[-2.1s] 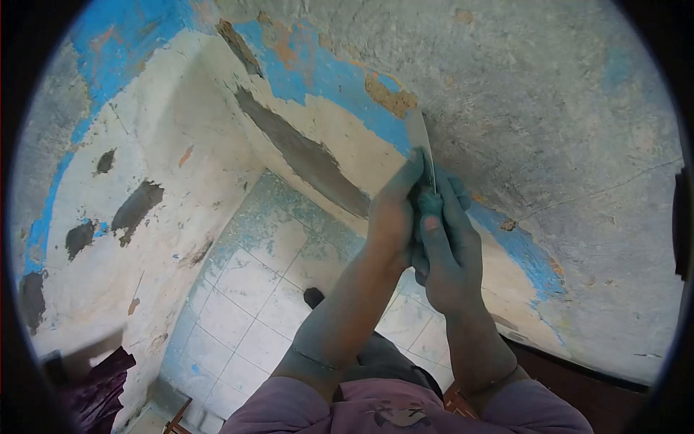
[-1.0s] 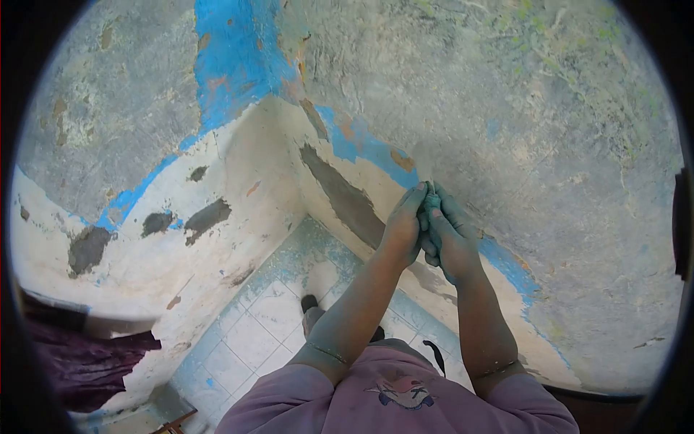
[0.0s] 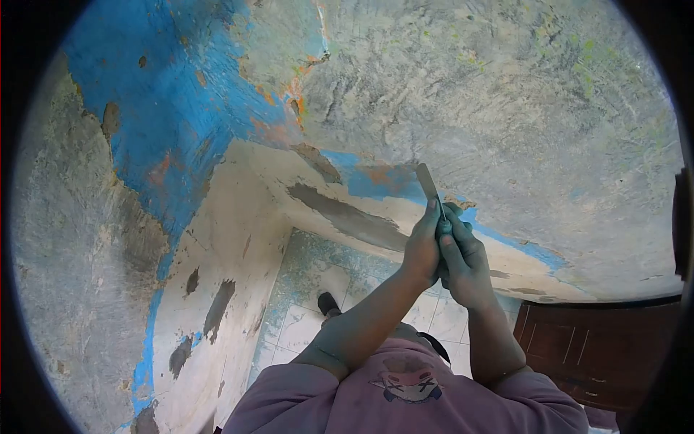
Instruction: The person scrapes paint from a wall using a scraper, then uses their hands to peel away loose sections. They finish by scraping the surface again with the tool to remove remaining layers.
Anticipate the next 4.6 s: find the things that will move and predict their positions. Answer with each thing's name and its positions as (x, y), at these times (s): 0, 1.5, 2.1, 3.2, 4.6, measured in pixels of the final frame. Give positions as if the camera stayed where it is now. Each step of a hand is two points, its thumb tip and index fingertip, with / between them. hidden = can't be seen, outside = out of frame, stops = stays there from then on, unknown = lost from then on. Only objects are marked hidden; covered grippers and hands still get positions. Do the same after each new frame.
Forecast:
metal scraper with green handle: (439, 209) (438, 216) (430, 215) (417, 204) (395, 206)
left hand: (428, 199)/(454, 210) (426, 205)/(451, 212) (420, 207)/(438, 211) (411, 203)/(432, 205) (385, 209)/(404, 207)
right hand: (444, 239)/(440, 214) (441, 241)/(439, 217) (440, 235)/(426, 215) (436, 227)/(418, 208) (394, 225)/(383, 209)

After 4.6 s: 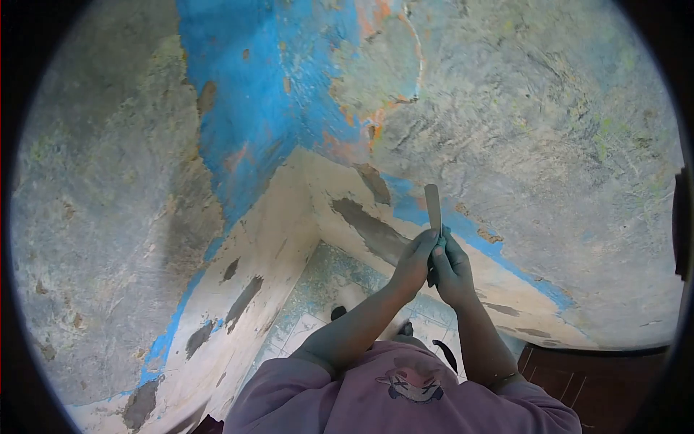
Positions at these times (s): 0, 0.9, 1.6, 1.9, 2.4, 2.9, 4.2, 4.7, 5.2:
metal scraper with green handle: (439, 231) (341, 185) (333, 177) (336, 167) (334, 153) (330, 158) (335, 143) (335, 124) (332, 176)
left hand: (431, 231)/(445, 233) (330, 218)/(344, 226) (322, 203)/(333, 214) (326, 199)/(337, 204) (322, 188)/(336, 192) (316, 195)/(329, 202) (327, 184)/(334, 190) (316, 168)/(329, 174) (319, 204)/(342, 199)
right hand: (438, 246)/(429, 232) (344, 168)/(322, 177) (334, 152)/(322, 167) (340, 139)/(327, 155) (336, 128)/(325, 145) (332, 131)/(320, 151) (338, 119)/(327, 136) (337, 99)/(321, 119) (330, 215)/(334, 190)

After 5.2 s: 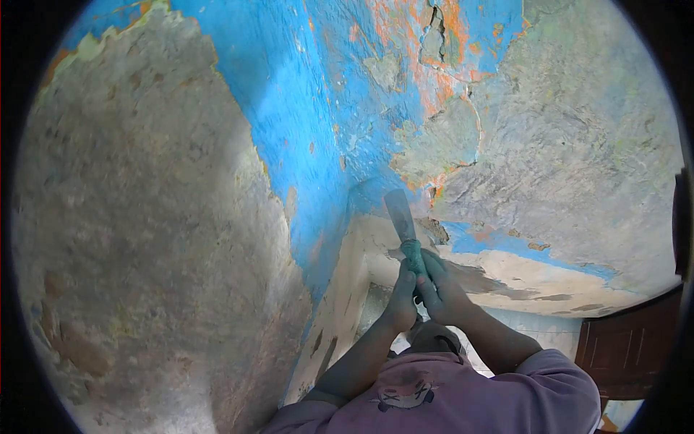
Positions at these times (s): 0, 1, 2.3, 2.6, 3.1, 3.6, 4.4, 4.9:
metal scraper with green handle: (409, 241) (432, 209) (452, 194) (451, 181) (439, 166) (461, 173) (436, 182) (431, 184)
left hand: (405, 269)/(419, 257) (405, 168)/(428, 181) (425, 149)/(451, 166) (434, 162)/(463, 178) (419, 149)/(446, 168) (443, 149)/(465, 171) (416, 156)/(441, 176) (418, 158)/(437, 179)
right hand: (420, 278)/(414, 253) (448, 222)/(431, 225) (474, 211)/(461, 224) (475, 202)/(458, 215) (463, 197)/(444, 189) (475, 208)/(453, 205) (448, 211)/(435, 227) (434, 219)/(421, 211)

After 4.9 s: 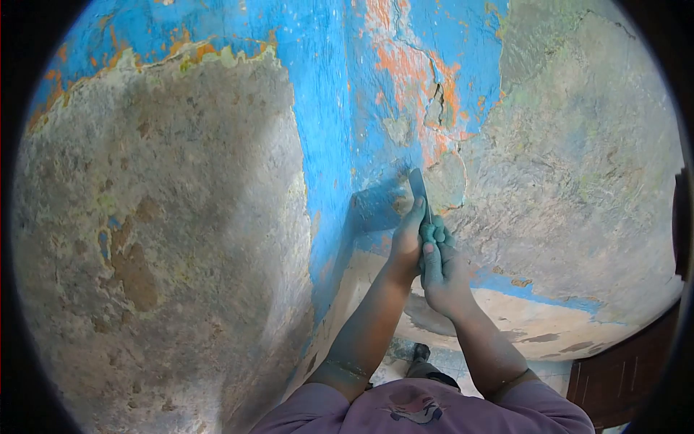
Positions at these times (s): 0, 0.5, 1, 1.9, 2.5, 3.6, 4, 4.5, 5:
metal scraper with green handle: (426, 219) (424, 218) (427, 215) (414, 205) (399, 309) (363, 266) (326, 265) (332, 235) (337, 234)
left hand: (417, 199)/(431, 216) (414, 196)/(428, 212) (416, 194)/(432, 211) (403, 188)/(418, 208) (410, 318)/(412, 314) (374, 333)/(348, 289) (366, 335)/(323, 292) (415, 287)/(334, 262) (410, 288)/(373, 257)
right hand: (427, 245)/(417, 241) (428, 241)/(418, 232) (434, 244)/(424, 238) (419, 229)/(413, 242) (405, 343)/(402, 315) (375, 282)/(350, 215) (316, 274)/(308, 223) (318, 237)/(311, 188) (332, 244)/(335, 188)

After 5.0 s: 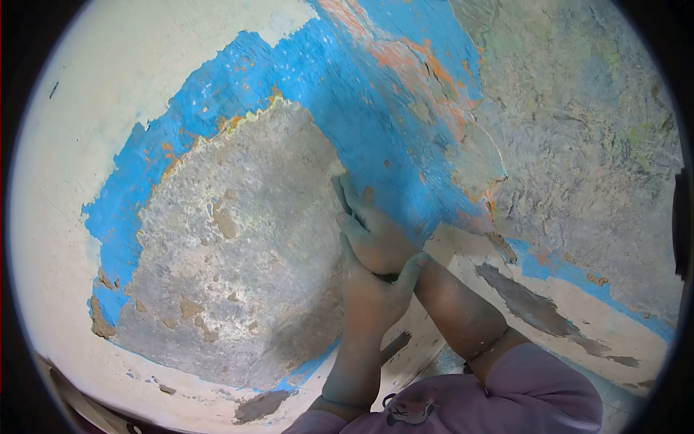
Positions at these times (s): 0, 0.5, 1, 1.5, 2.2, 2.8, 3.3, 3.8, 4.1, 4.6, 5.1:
metal scraper with green handle: (346, 203) (341, 194) (379, 245) (400, 231) (420, 241) (395, 208) (407, 221) (394, 215) (396, 215) (402, 218) (387, 206)
left hand: (410, 251)/(380, 221) (413, 253)/(364, 225) (412, 287)/(381, 254) (385, 273)/(387, 258) (436, 251)/(440, 246) (405, 210)/(406, 201) (415, 222)/(416, 212) (402, 216)/(401, 208) (407, 219)/(408, 211) (415, 223)/(415, 214) (397, 213)/(394, 203)
right hand: (344, 210)/(350, 171) (343, 205)/(343, 176) (385, 258)/(380, 229) (405, 264)/(409, 243) (426, 279)/(422, 252) (408, 245)/(406, 235) (416, 251)/(410, 239) (412, 252)/(409, 242) (407, 252)/(407, 242) (411, 245)/(403, 229) (408, 242)/(394, 224)

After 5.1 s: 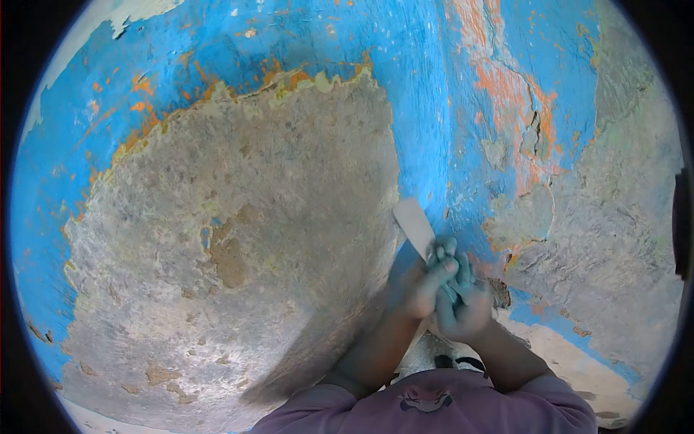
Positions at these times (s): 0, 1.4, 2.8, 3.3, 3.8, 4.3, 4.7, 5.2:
metal scraper with green handle: (434, 252) (430, 262) (421, 325) (418, 268) (416, 266) (418, 258) (409, 276) (397, 208)
left hand: (451, 265)/(448, 252) (448, 266)/(448, 257) (428, 323)/(433, 314) (420, 251)/(431, 262) (414, 248)/(424, 262) (409, 245)/(419, 249) (411, 298)/(417, 278) (397, 264)/(395, 237)
right hand: (447, 295)/(437, 273) (441, 299)/(437, 291) (431, 350)/(417, 340) (429, 292)/(421, 302) (432, 289)/(423, 307) (434, 286)/(421, 281) (423, 338)/(432, 282) (398, 263)/(418, 155)

